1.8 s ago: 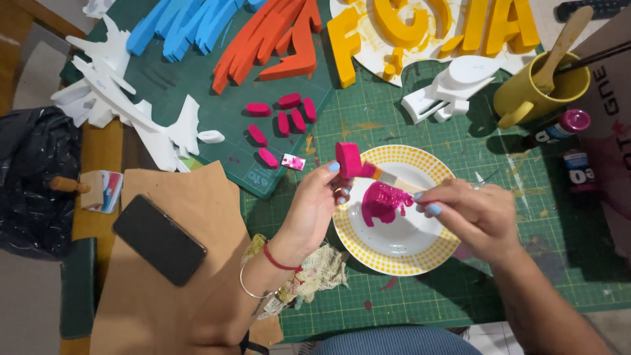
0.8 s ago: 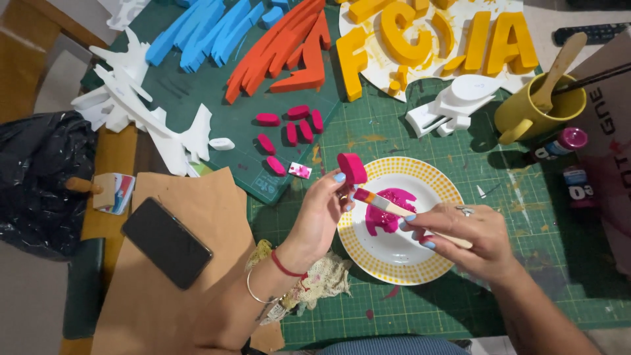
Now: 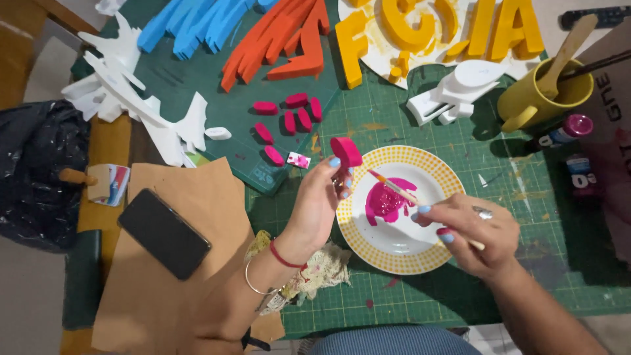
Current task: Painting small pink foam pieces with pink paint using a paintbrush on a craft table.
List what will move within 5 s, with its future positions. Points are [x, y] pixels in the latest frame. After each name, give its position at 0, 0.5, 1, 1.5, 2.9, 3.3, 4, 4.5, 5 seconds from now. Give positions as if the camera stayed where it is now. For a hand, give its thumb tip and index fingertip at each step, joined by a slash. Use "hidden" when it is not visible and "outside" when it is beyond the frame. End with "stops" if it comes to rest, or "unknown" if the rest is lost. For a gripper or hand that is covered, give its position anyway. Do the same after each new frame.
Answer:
small pink foam piece: [346, 152] [351, 157] [360, 163] [363, 165] [362, 158] [354, 153] [364, 167] [362, 164] [360, 161]
wooden-handled flat paintbrush: [419, 204] [398, 205] [436, 193] [440, 181] [398, 200] [394, 214] [422, 175] [440, 170] [439, 175]
left hand: [338, 162]/[351, 163] [341, 166]/[351, 171] [350, 170]/[367, 167] [353, 172]/[371, 167] [358, 171]/[354, 161] [351, 165]/[347, 159] [352, 179]/[354, 169] [351, 175]/[352, 170] [350, 170]/[352, 170]
right hand: [445, 230]/[424, 210] [412, 235]/[399, 215] [467, 199]/[440, 195] [473, 177]/[448, 179] [398, 224]/[393, 205] [395, 237]/[390, 223] [444, 179]/[433, 174] [461, 173]/[454, 168] [462, 180]/[453, 179]

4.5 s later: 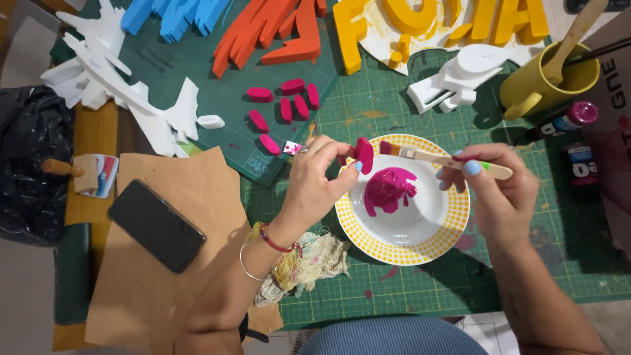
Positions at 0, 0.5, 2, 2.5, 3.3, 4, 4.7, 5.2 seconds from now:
small pink foam piece: [364, 155] [362, 151] [243, 134] [239, 132] [239, 139] [239, 136] stops
wooden-handled flat paintbrush: [446, 161] [446, 166] [441, 172] [436, 172] [430, 176] stops
left hand: [353, 167]/[353, 161] [352, 161]/[354, 161] [238, 137]/[222, 150] [226, 133]/[229, 138] [219, 131]/[223, 126] [240, 140]/[227, 133] [230, 137]/[220, 151] [227, 135]/[226, 128]
right hand: [468, 164]/[461, 158] [470, 172]/[461, 170] [459, 175]/[455, 173] [454, 175]/[448, 173] [446, 178]/[440, 176] stops

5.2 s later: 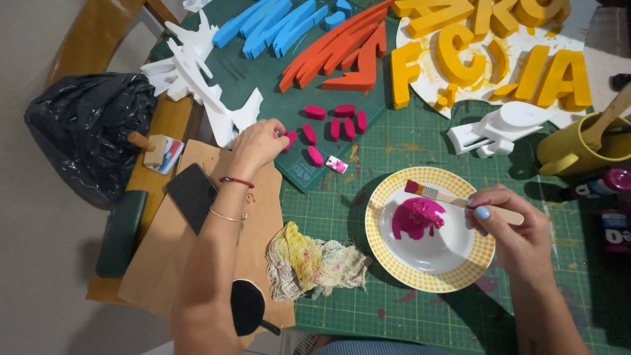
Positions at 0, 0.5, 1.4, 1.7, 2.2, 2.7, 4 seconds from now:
wooden-handled flat paintbrush: [463, 202] [463, 203] [462, 204] [462, 204] [388, 188] [304, 139] [311, 134]
left hand: [283, 139]/[283, 133] [282, 139]/[284, 133] [277, 135]/[281, 132] [270, 132]/[277, 129] [265, 156]/[271, 148] [274, 166]/[278, 155] [275, 167]/[278, 154]
right hand: [479, 208]/[470, 207] [479, 209]/[470, 207] [479, 209]/[472, 207] [479, 211]/[472, 209] [395, 199]/[385, 186] [306, 146]/[300, 139] [315, 139]/[310, 134]

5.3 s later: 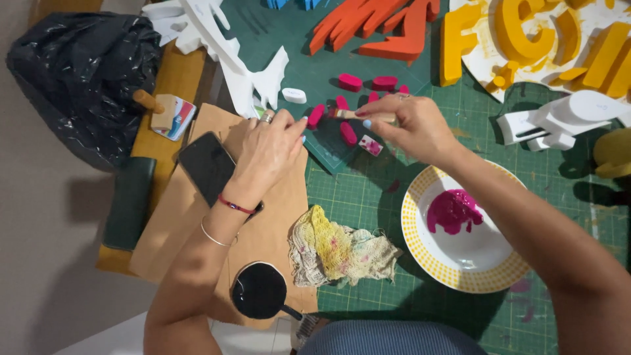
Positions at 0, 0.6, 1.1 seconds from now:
wooden-handled flat paintbrush: [365, 115] [474, 168] [552, 225]
left hand: [300, 141]/[304, 126] [356, 147]/[336, 129] [358, 145]/[347, 125]
right hand: [368, 125]/[360, 116] [484, 181]/[477, 169] [563, 231]/[555, 226]

